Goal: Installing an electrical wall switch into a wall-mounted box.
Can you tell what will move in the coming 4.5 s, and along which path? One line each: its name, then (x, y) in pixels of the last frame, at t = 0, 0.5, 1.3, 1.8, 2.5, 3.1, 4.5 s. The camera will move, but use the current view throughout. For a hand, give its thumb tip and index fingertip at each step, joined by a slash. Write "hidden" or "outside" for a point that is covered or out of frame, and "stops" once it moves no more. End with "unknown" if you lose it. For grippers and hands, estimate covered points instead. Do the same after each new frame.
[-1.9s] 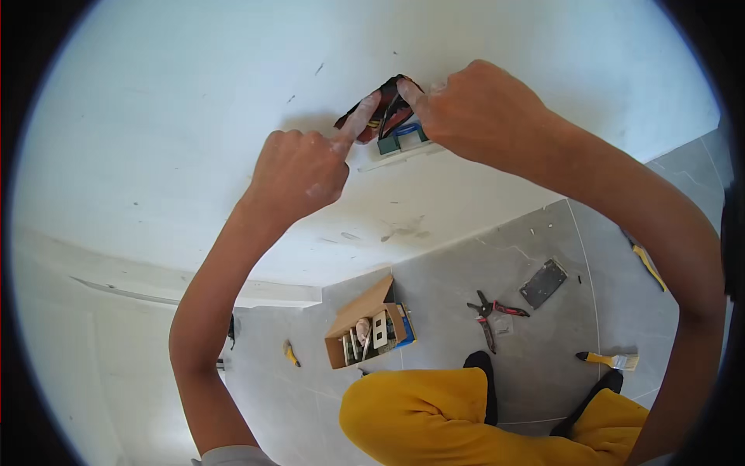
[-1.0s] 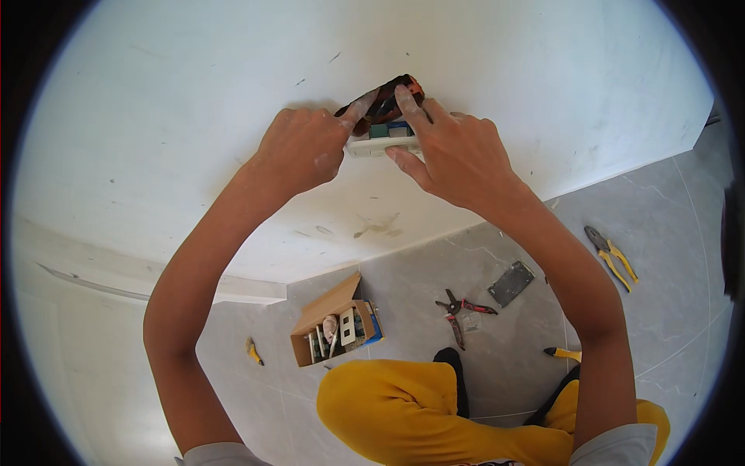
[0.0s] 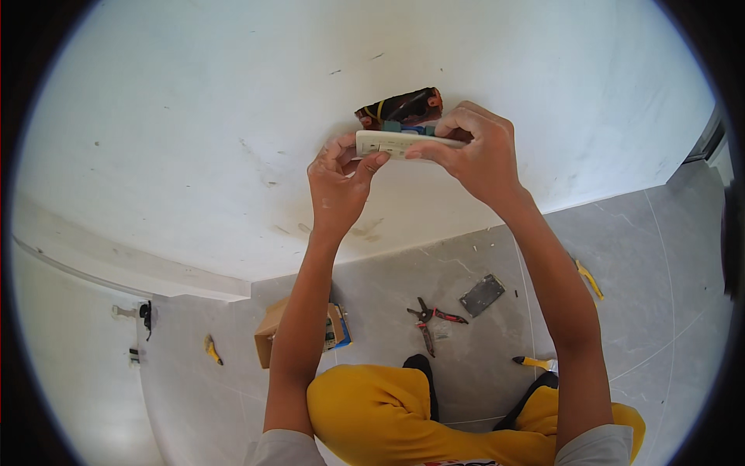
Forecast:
white switch plate with green modules: (411, 143) (424, 153) (422, 165) (416, 159) (421, 162) (421, 162) (409, 138)
black taped wire bundle: (405, 112) (426, 116) (433, 116) (433, 117) (416, 111) (422, 135) (417, 116)
left hand: (382, 157)/(370, 139) (421, 159)/(389, 147) (413, 157)/(391, 140) (404, 150)/(387, 133) (366, 145)/(376, 122) (370, 182)/(389, 125) (399, 135)/(378, 148)
right hand: (417, 143)/(438, 134) (438, 125)/(445, 104) (445, 128)/(454, 112) (445, 116)/(460, 107) (458, 137)/(441, 109) (472, 155)/(442, 125) (428, 157)/(441, 117)

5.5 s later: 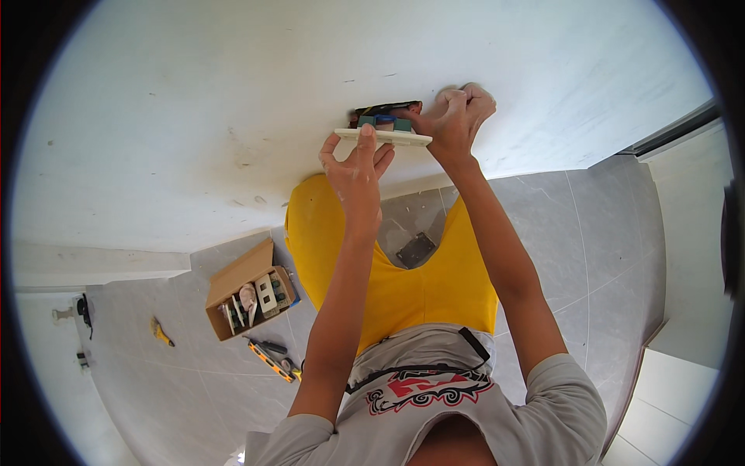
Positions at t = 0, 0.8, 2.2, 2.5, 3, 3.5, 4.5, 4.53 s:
left hand: (366, 126)/(342, 133) (351, 137)/(341, 138) (369, 133)/(336, 132) (365, 136)/(330, 137) (365, 133)/(333, 134) (364, 139)/(336, 137) (357, 137)/(332, 143) (357, 137)/(333, 143)
right hand: (399, 109)/(435, 95) (400, 129)/(427, 115) (394, 126)/(438, 108) (394, 127)/(440, 111) (392, 127)/(436, 108) (393, 135)/(434, 116) (389, 130)/(432, 112) (389, 130)/(432, 113)

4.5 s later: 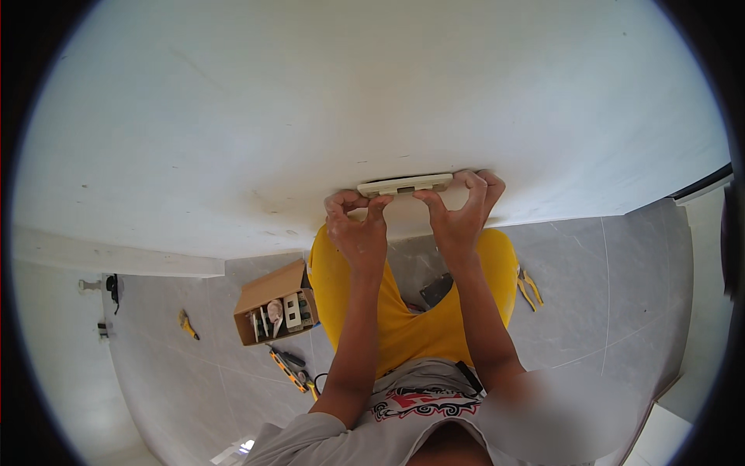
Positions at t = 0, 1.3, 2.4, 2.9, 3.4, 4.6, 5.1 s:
white switch plate with green modules: (405, 184) (410, 178) (441, 203) (437, 205) (424, 197) (422, 190) (414, 198)
left hand: (383, 192)/(358, 197) (392, 187)/(369, 198) (427, 225)/(411, 219) (424, 226)/(402, 216) (347, 216)/(348, 211) (422, 202)/(404, 159) (402, 209)/(402, 165)
right hand: (413, 189)/(458, 173) (416, 184)/(463, 171) (478, 185)/(480, 177) (478, 192)/(479, 182) (490, 223)/(488, 222) (447, 269)/(452, 266) (469, 245)/(465, 233)

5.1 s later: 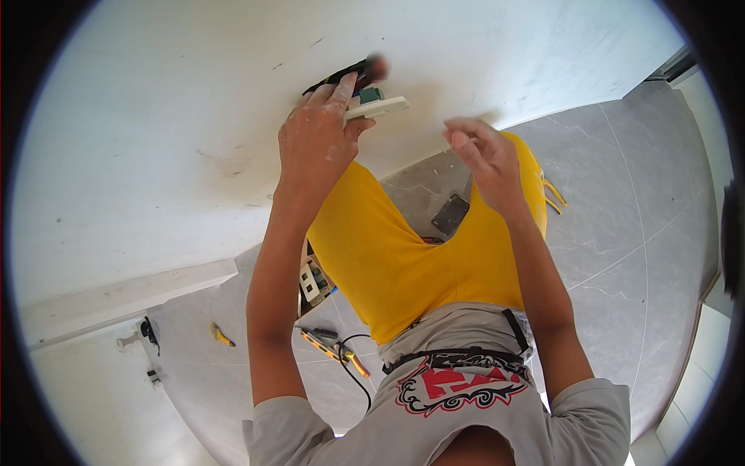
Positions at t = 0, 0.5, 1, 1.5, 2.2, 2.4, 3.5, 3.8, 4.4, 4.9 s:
white switch plate with green modules: (372, 106) (364, 112) (351, 139) (387, 127) (405, 146) (393, 142) (395, 136) (392, 140) (400, 138) (400, 138)
black taped wire bundle: (359, 77) (358, 80) (357, 87) (360, 78) (370, 92) (374, 109) (373, 110) (370, 107) (367, 98) (367, 98)
left hand: (364, 122)/(347, 78) (353, 127)/(349, 74) (345, 156)/(354, 101) (394, 149)/(370, 105) (349, 94)/(369, 86) (347, 101)/(371, 97) (331, 94)/(347, 86) (334, 86)/(355, 86) (331, 85)/(318, 100) (332, 83)/(315, 107)
right hand: (454, 139)/(447, 130) (386, 90)/(372, 78) (386, 108)/(374, 93) (372, 88)/(379, 76) (399, 109)/(399, 104) (396, 123)/(399, 117) (369, 79)/(374, 74) (380, 80)/(385, 74) (379, 95)/(364, 70) (371, 100)/(370, 95)

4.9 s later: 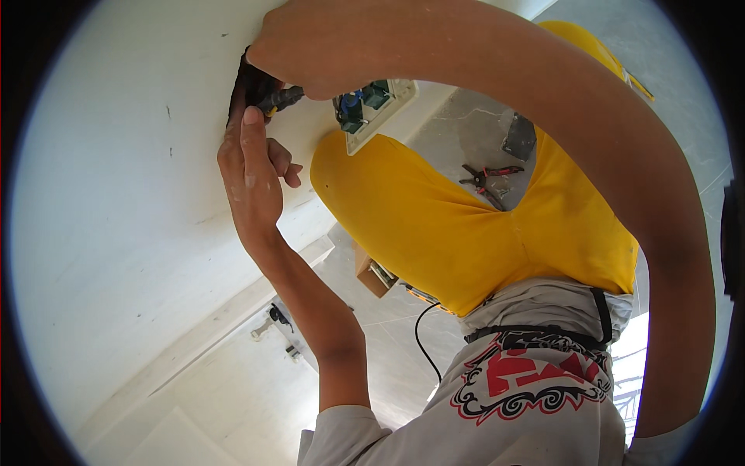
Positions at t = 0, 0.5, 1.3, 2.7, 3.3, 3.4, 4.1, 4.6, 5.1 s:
black taped wire bundle: (286, 97) (286, 97) (286, 97) (286, 97) (286, 97) (286, 97) (286, 97) (286, 97) (290, 76)
left hand: (246, 100)/(272, 113) (287, 104)/(256, 97) (322, 121)/(286, 83) (296, 123)/(272, 83) (280, 140)/(250, 90) (282, 141)/(249, 89) (272, 141)/(252, 114) (278, 152)/(269, 139) (275, 83)/(303, 63)
right hand: (312, 75)/(312, 68) (324, 74)/(325, 68) (335, 34)/(292, 45) (320, 47)/(314, 42) (323, 56)/(307, 47) (325, 61)/(310, 52) (328, 56)/(308, 49) (391, 23)/(379, 8) (334, 69)/(334, 47)

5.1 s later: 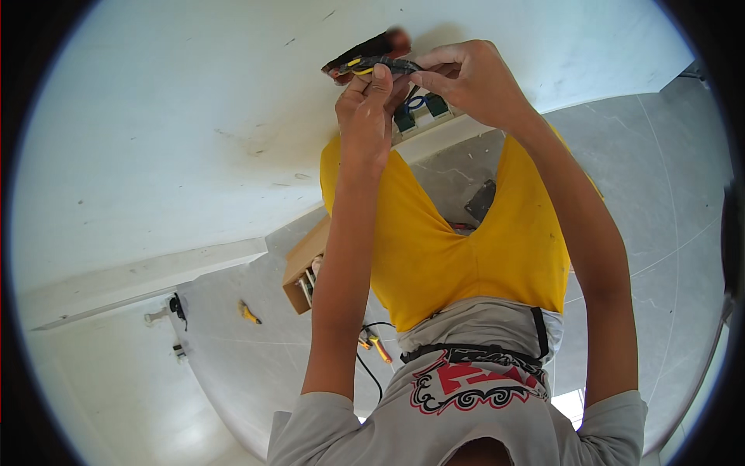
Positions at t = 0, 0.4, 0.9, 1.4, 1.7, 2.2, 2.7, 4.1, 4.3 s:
white switch plate with green modules: (423, 115) (420, 105) (443, 107) (413, 115) (408, 114) (420, 110) (409, 120) (425, 106) (420, 105)
black taped wire bundle: (393, 65) (388, 52) (382, 48) (378, 52) (369, 53) (375, 56) (358, 57) (377, 55) (376, 51)
left hand: (378, 63)/(393, 64) (368, 66)/(377, 74) (336, 82)/(327, 77) (343, 68)/(335, 64) (338, 69)/(334, 56) (337, 68)/(336, 65) (347, 118)/(320, 77) (366, 119)/(360, 102) (395, 126)/(387, 108)
right hand: (417, 81)/(419, 68) (408, 56)/(407, 45) (397, 57)/(391, 49) (389, 71)/(378, 59) (381, 71)/(366, 63) (399, 49)/(401, 46) (382, 44)/(387, 52) (446, 62)/(439, 52) (427, 84)/(411, 79)

